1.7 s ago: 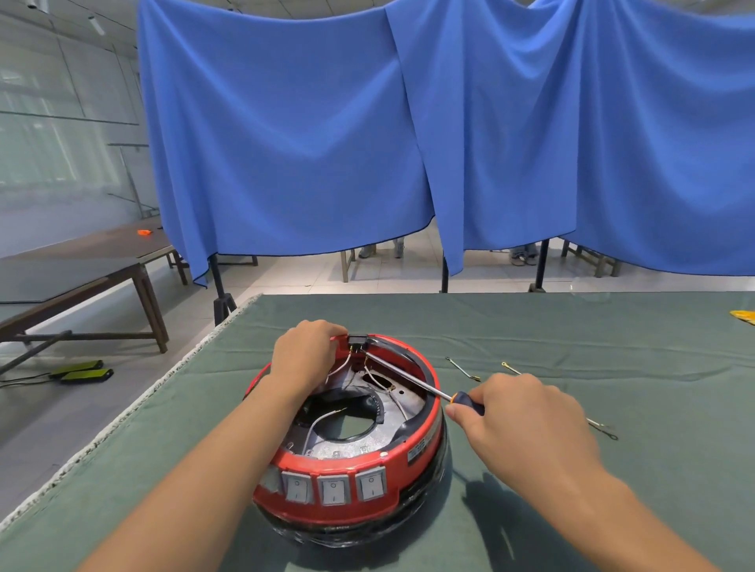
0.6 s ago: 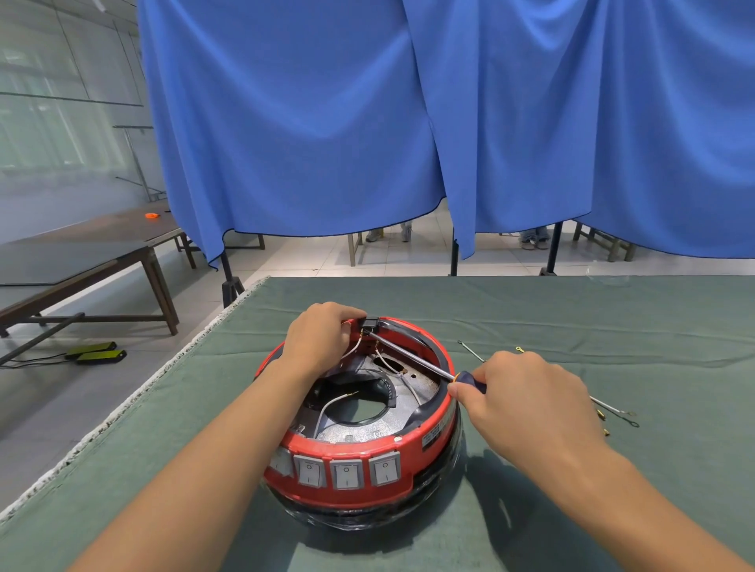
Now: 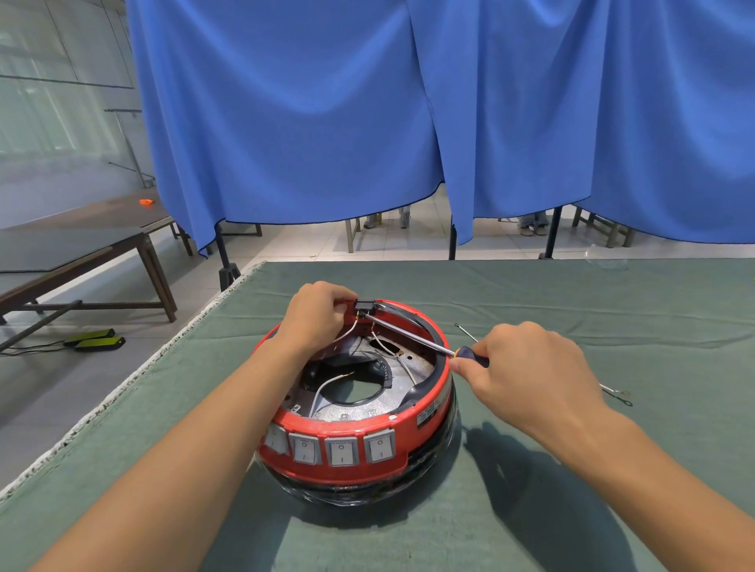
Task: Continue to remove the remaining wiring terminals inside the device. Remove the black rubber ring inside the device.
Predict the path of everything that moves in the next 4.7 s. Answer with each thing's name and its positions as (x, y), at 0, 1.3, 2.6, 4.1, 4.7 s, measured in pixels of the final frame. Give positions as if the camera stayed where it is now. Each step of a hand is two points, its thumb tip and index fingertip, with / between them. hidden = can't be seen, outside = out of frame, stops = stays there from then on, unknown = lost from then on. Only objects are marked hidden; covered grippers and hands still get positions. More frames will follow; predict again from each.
navy and orange screwdriver: (467, 356) (488, 355) hidden (479, 412) (479, 412)
white wire with brass terminals: (388, 349) (388, 349) (383, 343) (603, 311) (589, 326)
white wire with brass terminals: (343, 336) (325, 367) (336, 380) (439, 286) (498, 320)
left hand: (339, 304)/(355, 297) (327, 299)/(329, 296) (356, 297)/(367, 293) (426, 283)/(434, 296) (491, 304)/(493, 312)
right hand: (448, 343)/(491, 370) (466, 341)/(496, 371) (385, 352)/(397, 354) (546, 305)/(534, 312) (518, 328)/(517, 326)

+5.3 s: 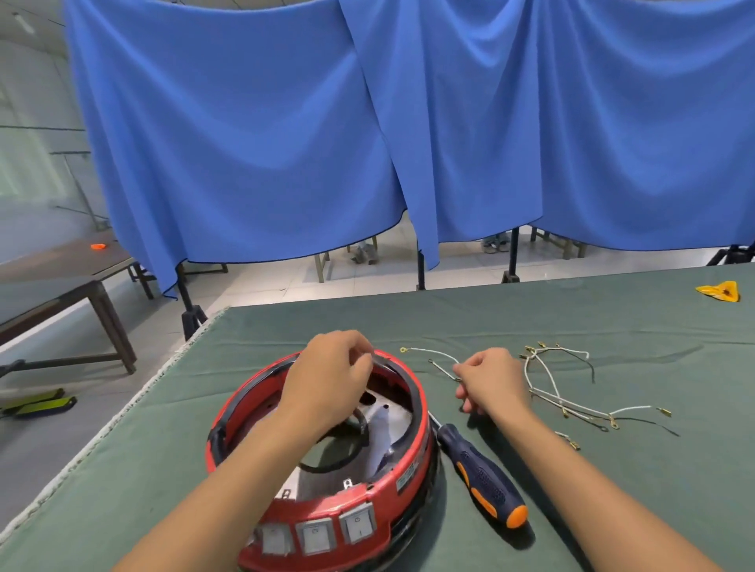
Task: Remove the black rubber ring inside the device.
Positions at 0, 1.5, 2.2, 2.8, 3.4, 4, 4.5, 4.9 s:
round red device casing: (323, 462) (332, 507) (333, 512) (333, 516) (331, 520) (327, 526) (327, 511) (329, 509)
white wire with brass terminals: (448, 356) hidden hidden hidden hidden hidden hidden (426, 363)
black plastic power socket: hidden hidden (360, 383) (369, 379) (357, 363) (344, 346) (358, 371) (422, 343)
left hand: (364, 348)/(375, 349) (357, 379)/(359, 367) (364, 388)/(356, 367) (353, 376)/(354, 367) (349, 385)/(350, 371) (339, 359)/(331, 342) (362, 375)/(362, 351) (362, 378)/(369, 321)
right hand: (458, 368)/(456, 385) (370, 371)/(378, 393) (370, 370)/(379, 393) (369, 368)/(380, 393) (375, 368)/(394, 398) (376, 366)/(386, 397) (362, 361)/(361, 375) (417, 342)/(422, 347)

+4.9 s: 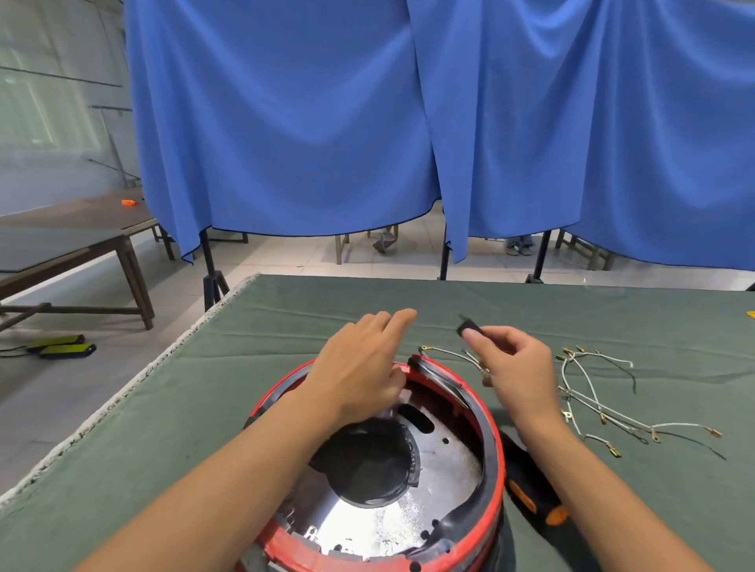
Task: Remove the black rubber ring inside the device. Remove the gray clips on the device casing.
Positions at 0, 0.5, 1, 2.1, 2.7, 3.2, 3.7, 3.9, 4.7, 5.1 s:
round red device casing: (375, 478) (374, 478) (358, 446) (366, 354) (354, 355) (354, 355) (364, 357) (370, 355) (379, 347) (370, 354)
navy and orange screwdriver: (513, 462) (513, 462) (513, 462) (512, 437) (510, 376) (501, 332) (535, 322) (583, 308) (656, 285) (550, 330)
black plastic power socket: (470, 329) (493, 379) stops
left hand: (404, 357)/(419, 300) (380, 345)/(380, 341) (347, 327)/(345, 319) (397, 350)/(386, 375) (481, 396)/(515, 346) (512, 340)/(500, 297) (405, 343)/(404, 343) (400, 359)/(391, 367) (424, 364)/(402, 349) (416, 369)/(404, 353)
right hand: (464, 328)/(468, 334) (500, 345)/(501, 346) (446, 391)/(439, 391) (483, 409)/(487, 391) (482, 352)/(466, 335) (476, 336)/(504, 354) (504, 323)/(512, 334) (525, 299)/(540, 294) (554, 254)/(541, 281) (513, 288)/(516, 306)

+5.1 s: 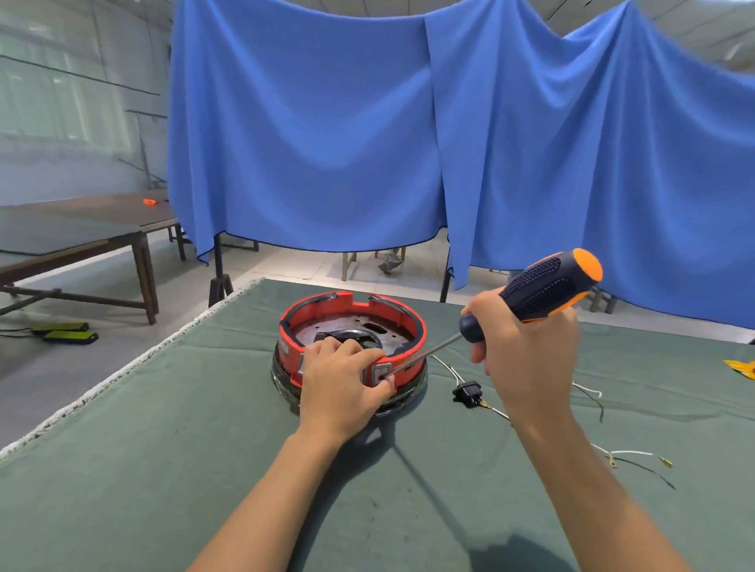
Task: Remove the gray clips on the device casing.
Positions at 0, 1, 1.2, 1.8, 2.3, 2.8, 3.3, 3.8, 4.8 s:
round red device casing: (352, 354) (332, 356) (337, 355) (341, 349) (339, 348) (341, 353) stops
navy and orange screwdriver: (478, 324) (465, 292) (440, 271) (405, 223) (435, 235) (444, 251) (440, 260) (434, 254) (409, 235)
left hand: (394, 374)/(385, 359) (390, 378)/(382, 366) (390, 379)/(383, 368) (392, 383)/(386, 368) (349, 351)/(359, 360) stops
right hand: (475, 301)/(480, 319) (460, 271)/(456, 293) (428, 244)/(438, 268) (391, 203)/(403, 217) (423, 211)/(438, 236) (436, 225)/(438, 245) (432, 230)/(430, 251) (423, 225)/(429, 246) (396, 209)/(424, 226)

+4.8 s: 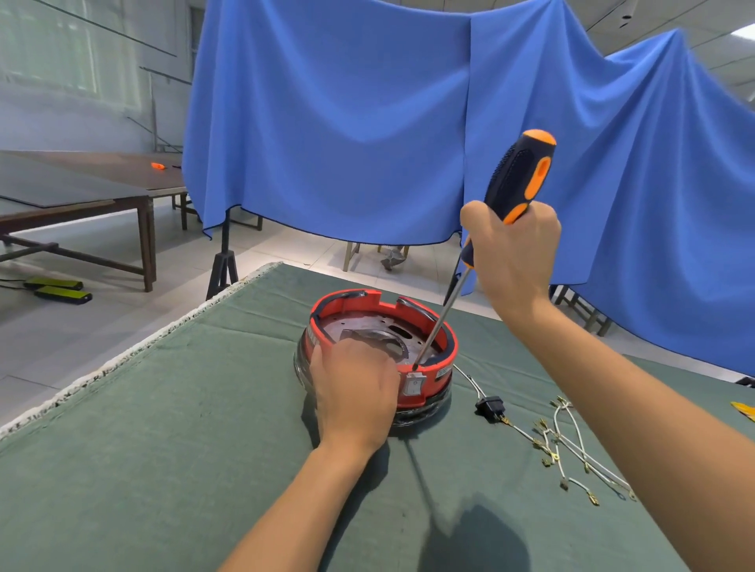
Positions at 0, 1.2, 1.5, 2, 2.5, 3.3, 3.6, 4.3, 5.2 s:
round red device casing: (377, 357) (376, 355) (376, 354) (381, 357) (388, 365) stops
navy and orange screwdriver: (477, 248) (386, 232) (387, 243) (562, 294) (586, 392) (547, 382) (522, 356) (560, 406) (530, 381)
left hand: (388, 358)/(390, 369) (384, 353)/(389, 374) (383, 355)/(389, 375) (396, 370)/(400, 371) (388, 374)/(396, 378) stops
right hand: (470, 219)/(493, 240) (367, 221)/(392, 229) (368, 236)/(391, 243) (562, 262)/(548, 293) (602, 369)/(585, 386) (558, 363)/(546, 371) (526, 337)/(520, 349) (575, 385)/(558, 394) (538, 364)/(530, 374)

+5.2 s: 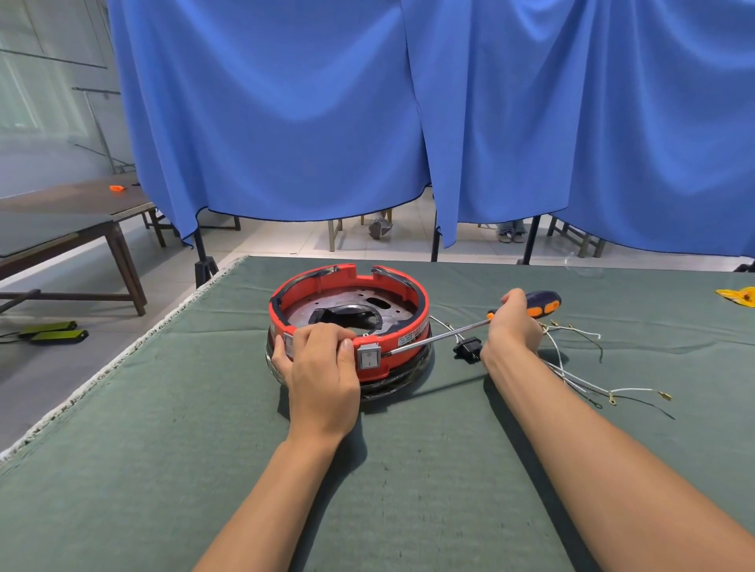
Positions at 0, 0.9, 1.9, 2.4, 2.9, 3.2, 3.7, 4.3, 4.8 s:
navy and orange screwdriver: (501, 315) (525, 340) (463, 277) (520, 317) (505, 328) (485, 317) (477, 303) (482, 220) (419, 209)
left hand: (345, 341)/(358, 342) (346, 338)/(358, 342) (346, 339)/(359, 342) (344, 338)/(358, 341) (349, 334)/(362, 344) (349, 335)/(363, 344) (344, 335)/(362, 335) (350, 347)/(349, 333) (347, 347)/(348, 329)
right hand: (506, 297)/(499, 308) (541, 315)/(524, 327) (462, 255)/(457, 272) (528, 295)/(514, 307) (516, 308)/(499, 323) (495, 293)/(481, 312) (478, 282)/(470, 300) (493, 159)/(473, 218) (410, 149)/(422, 206)

